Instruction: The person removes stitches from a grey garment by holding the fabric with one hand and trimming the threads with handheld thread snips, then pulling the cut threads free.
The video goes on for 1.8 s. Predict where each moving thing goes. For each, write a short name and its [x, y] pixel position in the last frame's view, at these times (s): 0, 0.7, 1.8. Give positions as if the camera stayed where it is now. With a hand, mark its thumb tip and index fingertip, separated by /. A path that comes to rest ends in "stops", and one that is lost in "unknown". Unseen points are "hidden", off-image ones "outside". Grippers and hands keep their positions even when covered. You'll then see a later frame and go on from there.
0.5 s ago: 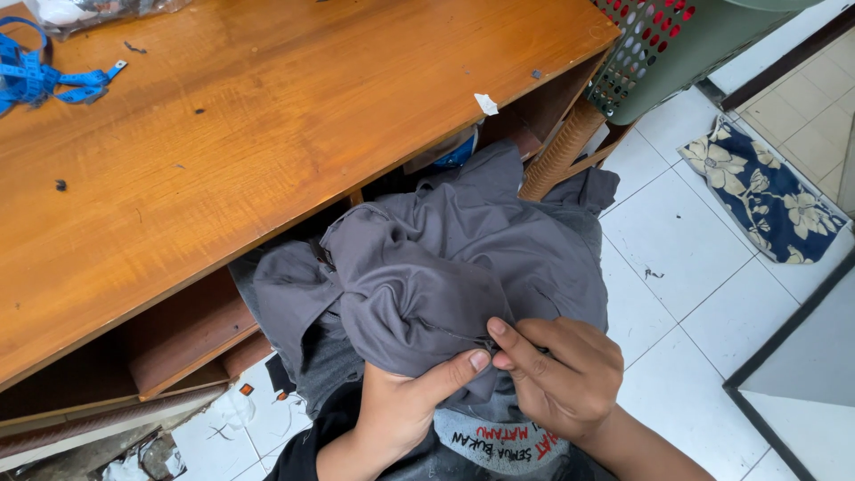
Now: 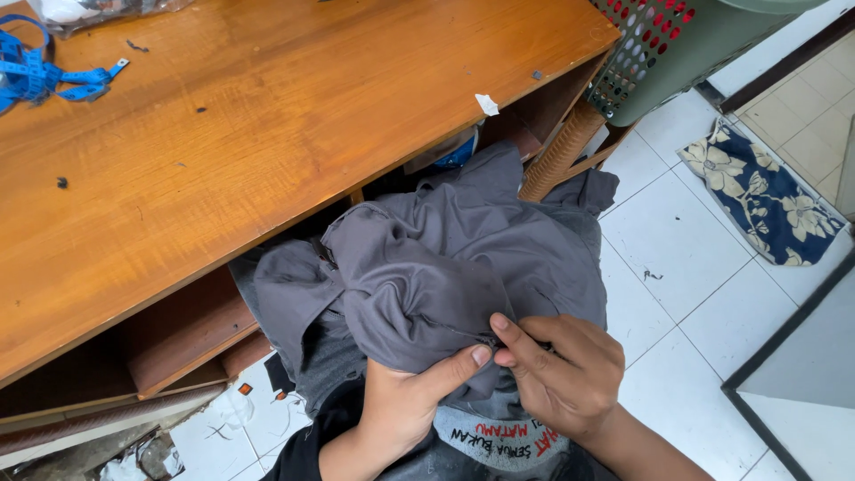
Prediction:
small dark thread snips: [508, 343] [503, 349] [553, 337]
right hand: [499, 346]/[497, 323] [496, 347]/[495, 328] [558, 350]/[545, 302]

